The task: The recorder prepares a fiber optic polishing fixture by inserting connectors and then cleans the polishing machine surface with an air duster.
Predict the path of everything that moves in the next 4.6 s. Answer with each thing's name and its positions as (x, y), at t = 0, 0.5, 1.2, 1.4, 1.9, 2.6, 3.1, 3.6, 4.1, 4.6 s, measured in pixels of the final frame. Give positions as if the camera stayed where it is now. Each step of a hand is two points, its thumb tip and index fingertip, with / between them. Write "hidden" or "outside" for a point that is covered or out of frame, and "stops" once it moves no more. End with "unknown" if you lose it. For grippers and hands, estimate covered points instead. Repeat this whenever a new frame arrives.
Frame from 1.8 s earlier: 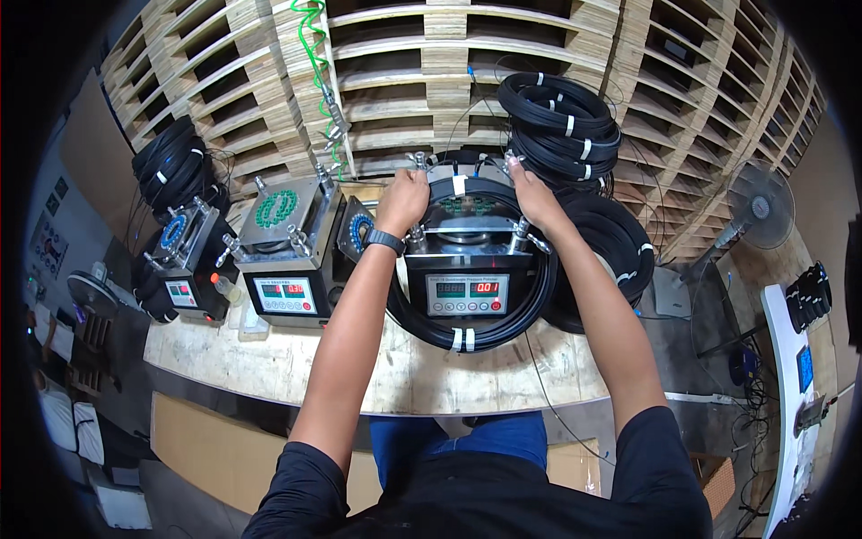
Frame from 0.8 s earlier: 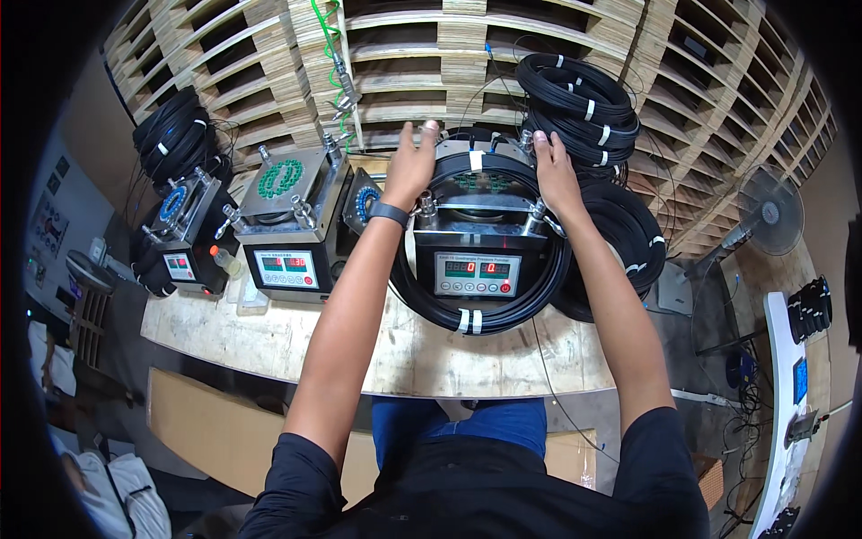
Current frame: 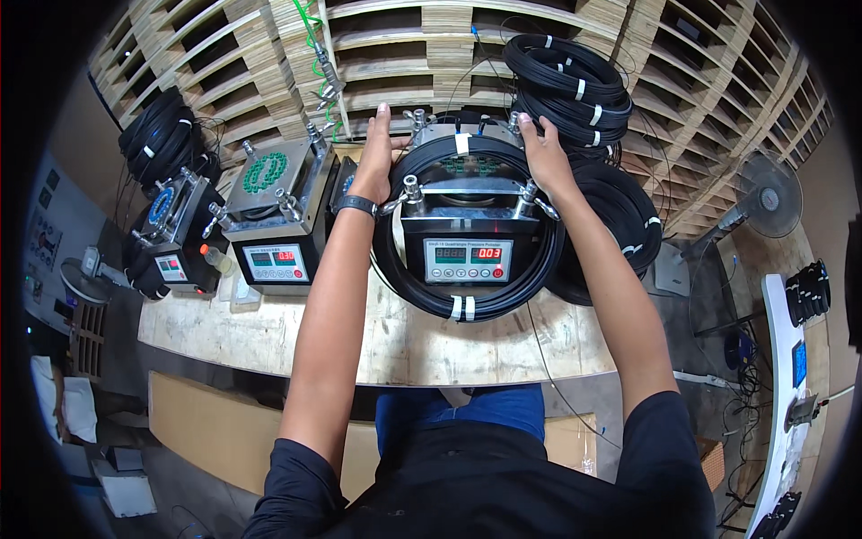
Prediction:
left hand: (382, 105)/(383, 127) (419, 116)/(391, 125) (430, 114)/(393, 120) (432, 121)/(383, 115) (429, 121)/(391, 121) (429, 121)/(401, 125) (431, 110)/(404, 120) (427, 117)/(394, 127) (431, 122)/(407, 133) (420, 112)/(419, 135)
right hand: (521, 115)/(544, 122) (520, 121)/(523, 141) (521, 121)/(528, 139) (520, 119)/(535, 124) (523, 121)/(528, 143) (517, 124)/(524, 140) stops

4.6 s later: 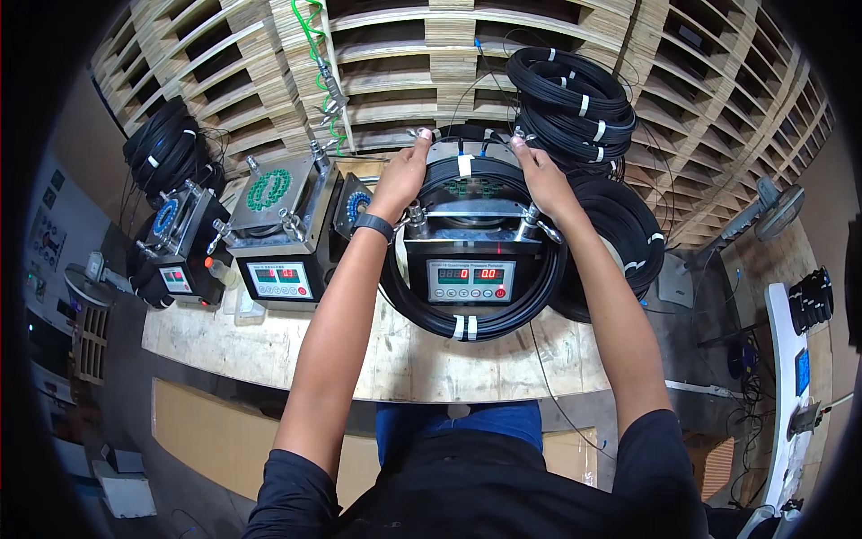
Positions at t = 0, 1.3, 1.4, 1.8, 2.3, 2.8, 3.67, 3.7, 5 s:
left hand: (423, 132)/(422, 154) (427, 133)/(419, 148) (427, 134)/(415, 148) (428, 136)/(403, 144) (418, 134)/(406, 146) (406, 127)/(393, 139) (417, 135)/(386, 140) (418, 136)/(384, 139) (404, 125)/(385, 141)
right hand: (516, 141)/(525, 157) (527, 141)/(551, 141) (524, 140)/(546, 140) (521, 142)/(545, 144) (516, 143)/(551, 141) (520, 143)/(549, 139) (514, 144)/(540, 147) (515, 143)/(539, 147) (525, 143)/(532, 151)

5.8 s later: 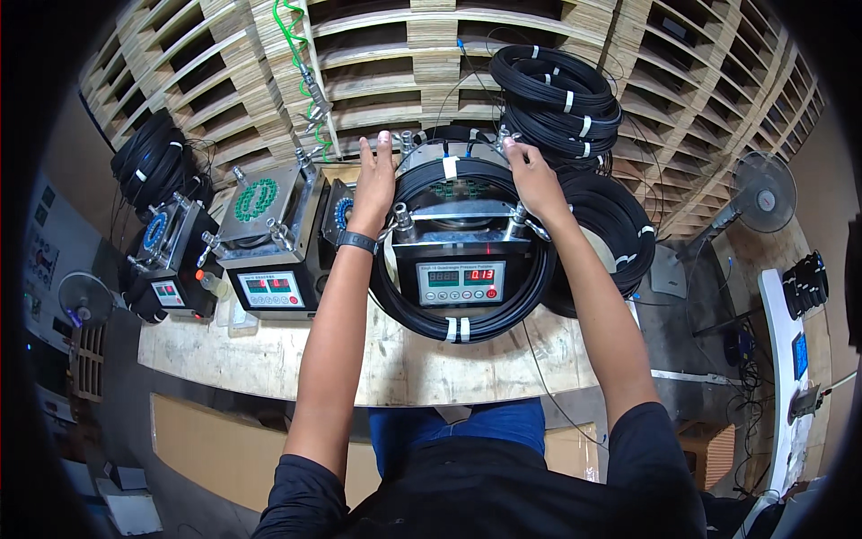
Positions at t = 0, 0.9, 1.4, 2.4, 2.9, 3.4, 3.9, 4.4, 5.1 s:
left hand: (385, 134)/(361, 142) (394, 139)/(351, 137) (402, 135)/(359, 132) (407, 143)/(384, 147) (405, 139)/(394, 143) (397, 129)/(402, 150) (398, 133)/(398, 147) (385, 140)/(391, 150) (393, 232)/(372, 244)
right hand: (509, 143)/(519, 152) (507, 143)/(516, 152) (513, 143)/(518, 148) (516, 149)/(513, 155) (509, 146)/(514, 156) (517, 141)/(539, 139) (513, 142)/(531, 145) (514, 139)/(528, 146) (516, 142)/(522, 152)

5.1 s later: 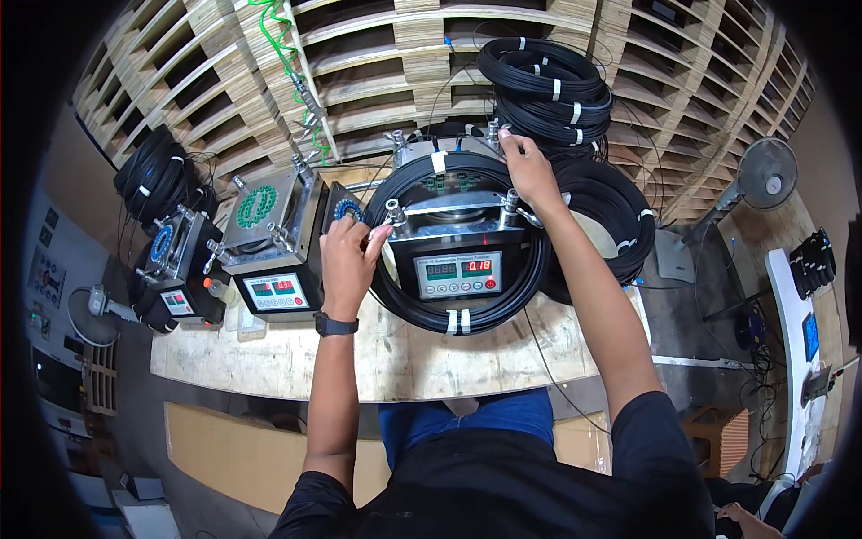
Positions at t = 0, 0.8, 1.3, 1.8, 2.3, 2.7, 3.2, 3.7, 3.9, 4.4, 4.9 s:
left hand: (387, 229)/(367, 242) (385, 140)/(385, 159) (384, 142)/(383, 148) (385, 146)/(376, 152) (393, 149)/(388, 159) (382, 148)/(381, 150) (381, 143)/(372, 134) (414, 137)/(394, 146) (416, 133)/(392, 150) (414, 131)/(387, 159) (399, 124)/(392, 145)
right hand: (503, 133)/(512, 142) (511, 128)/(516, 138) (512, 124)/(518, 136) (513, 123)/(513, 134) (503, 127)/(509, 154) (508, 130)/(513, 136) (509, 124)/(514, 118) (491, 121)/(505, 139) stops

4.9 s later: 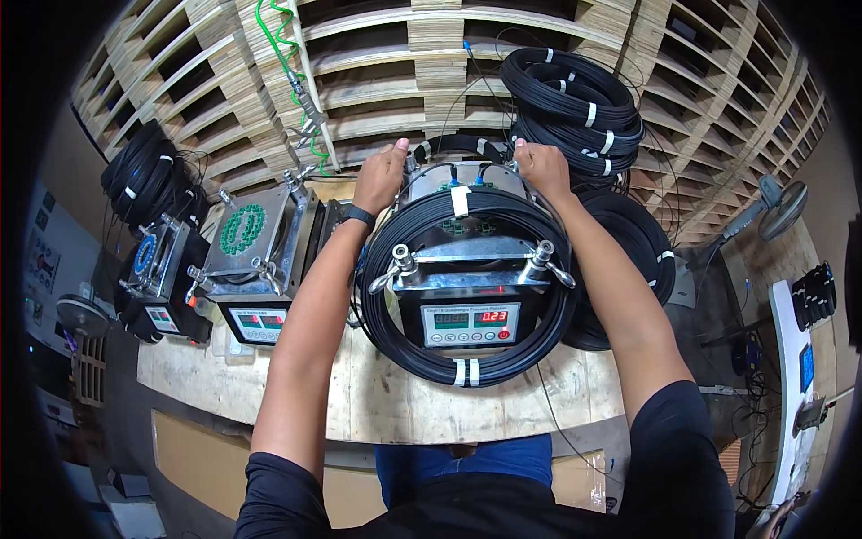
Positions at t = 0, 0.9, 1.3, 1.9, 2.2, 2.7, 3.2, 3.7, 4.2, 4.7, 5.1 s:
left hand: (408, 143)/(398, 165) (423, 162)/(414, 163) (423, 158)/(415, 159) (420, 162)/(413, 161) (423, 151)/(415, 154) (362, 215)/(350, 217) (398, 272)/(378, 289) (402, 277)/(386, 298) (398, 274)/(383, 297) (385, 251)/(351, 253) (357, 211)/(332, 200)
right hand: (515, 143)/(523, 163) (505, 151)/(512, 161) (508, 160)/(509, 165) (507, 159)/(505, 161) (504, 160)/(505, 160) (566, 201)/(560, 187) (545, 264)/(558, 268) (541, 266)/(554, 271) (546, 262)/(554, 269) (573, 230)/(577, 213) (582, 207)/(566, 198)

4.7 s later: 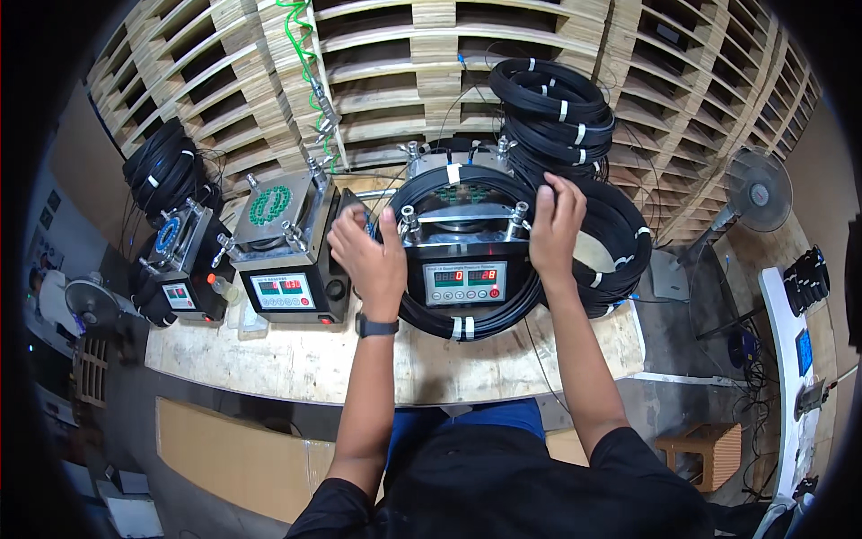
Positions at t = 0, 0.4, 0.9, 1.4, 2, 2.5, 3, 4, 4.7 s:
left hand: (392, 210)/(364, 215) (369, 183)/(347, 178) (372, 184)/(365, 186) (391, 213)/(388, 219) (408, 231)/(394, 240) (396, 233)/(381, 242) (393, 237)/(379, 235) (393, 245)/(383, 236) (387, 248)/(383, 235)
right hand: (543, 192)/(548, 181) (553, 178)/(542, 175) (549, 176)/(538, 175) (533, 201)/(538, 203) (524, 236)/(534, 239) (533, 232)/(541, 227) (560, 206)/(556, 209) (516, 138)/(502, 138) (534, 178)/(531, 168)

